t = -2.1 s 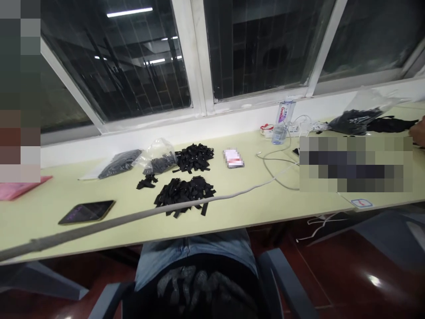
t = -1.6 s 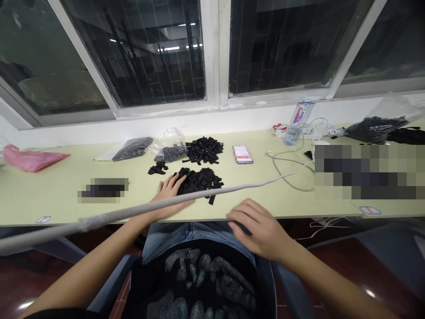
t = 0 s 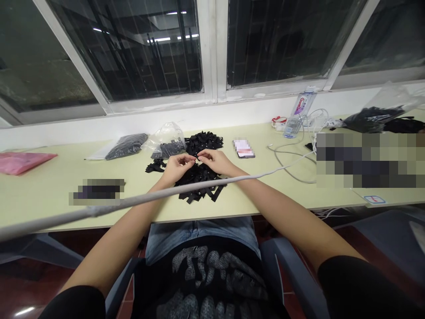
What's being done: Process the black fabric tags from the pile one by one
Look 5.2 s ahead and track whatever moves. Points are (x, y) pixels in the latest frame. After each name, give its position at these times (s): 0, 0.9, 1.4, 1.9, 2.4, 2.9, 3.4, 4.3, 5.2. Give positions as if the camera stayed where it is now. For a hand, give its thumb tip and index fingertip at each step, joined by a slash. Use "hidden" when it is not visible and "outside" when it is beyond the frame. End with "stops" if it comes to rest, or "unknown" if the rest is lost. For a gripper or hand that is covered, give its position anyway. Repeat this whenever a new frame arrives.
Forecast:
black fabric tag: (197, 158) (196, 160) (198, 161) (201, 155) (203, 156) (202, 158) (203, 152) (203, 154) (205, 150)
left hand: (196, 161)/(196, 160) (193, 157)/(193, 149) (199, 163)/(198, 163) (202, 156)/(202, 157) (203, 157)/(204, 159) (205, 159)/(204, 159) (203, 154)/(203, 155) stops
right hand: (200, 158)/(197, 158) (198, 163)/(196, 164) (200, 162)/(201, 160) (203, 156)/(201, 156) (205, 157)/(203, 157) (205, 159)/(205, 159) (205, 153)/(207, 153) (207, 157)/(205, 156) (208, 146)/(209, 148)

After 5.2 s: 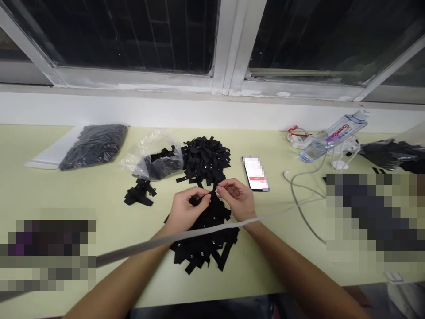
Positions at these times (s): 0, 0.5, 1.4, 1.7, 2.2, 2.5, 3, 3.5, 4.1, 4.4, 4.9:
black fabric tag: (214, 191) (226, 190) (225, 195) (224, 196) (225, 195) (225, 195) (223, 200) (226, 200) stops
left hand: (210, 197)/(210, 196) (224, 190)/(223, 190) (222, 199)/(225, 195) (223, 201)/(224, 192) (223, 198)/(221, 193) (223, 198)/(220, 196) (223, 205)/(220, 208) (227, 204)/(224, 206) (228, 201)/(226, 206) (230, 203)/(228, 206) (230, 205)/(229, 207)
right hand: (220, 189)/(220, 187) (232, 196)/(229, 196) (232, 202)/(228, 199) (233, 201)/(230, 198) (232, 203)/(229, 201) (230, 205)/(228, 201) (227, 207)/(225, 203) (230, 200)/(229, 199) (231, 202)/(228, 202) stops

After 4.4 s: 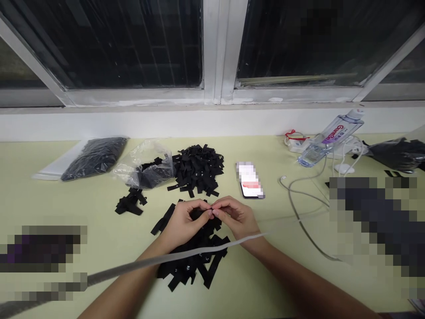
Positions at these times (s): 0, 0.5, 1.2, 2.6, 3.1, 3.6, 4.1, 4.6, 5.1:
black fabric tag: (211, 209) (213, 210) (214, 210) (217, 202) (200, 181) hidden hidden hidden hidden
left hand: (214, 212)/(214, 215) (214, 214)/(215, 216) (215, 212)/(215, 216) (216, 207)/(216, 202) (200, 180)/(196, 185) (205, 185)/(207, 175) (209, 210)/(210, 205) (201, 213)/(205, 210) (204, 209)/(203, 205)
right hand: (215, 211)/(214, 210) (215, 212)/(214, 209) (215, 211)/(214, 211) (219, 207)/(222, 203) (211, 220)/(209, 212) (215, 212)/(211, 210) (218, 207)/(212, 206) (218, 208)/(213, 210) (222, 202)/(219, 204)

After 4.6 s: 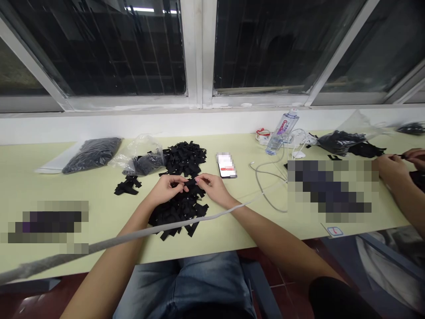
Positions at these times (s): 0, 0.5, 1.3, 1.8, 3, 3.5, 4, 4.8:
black fabric tag: (191, 183) (192, 177) (194, 180) (195, 182) (193, 178) (194, 180) (195, 181) (198, 177)
left hand: (185, 184)/(189, 184) (187, 179)/(188, 180) (194, 183)/(195, 182) (195, 186)/(195, 187) (190, 180)/(191, 181) (193, 183)/(196, 182) (194, 184)/(198, 182) (196, 183)/(200, 180)

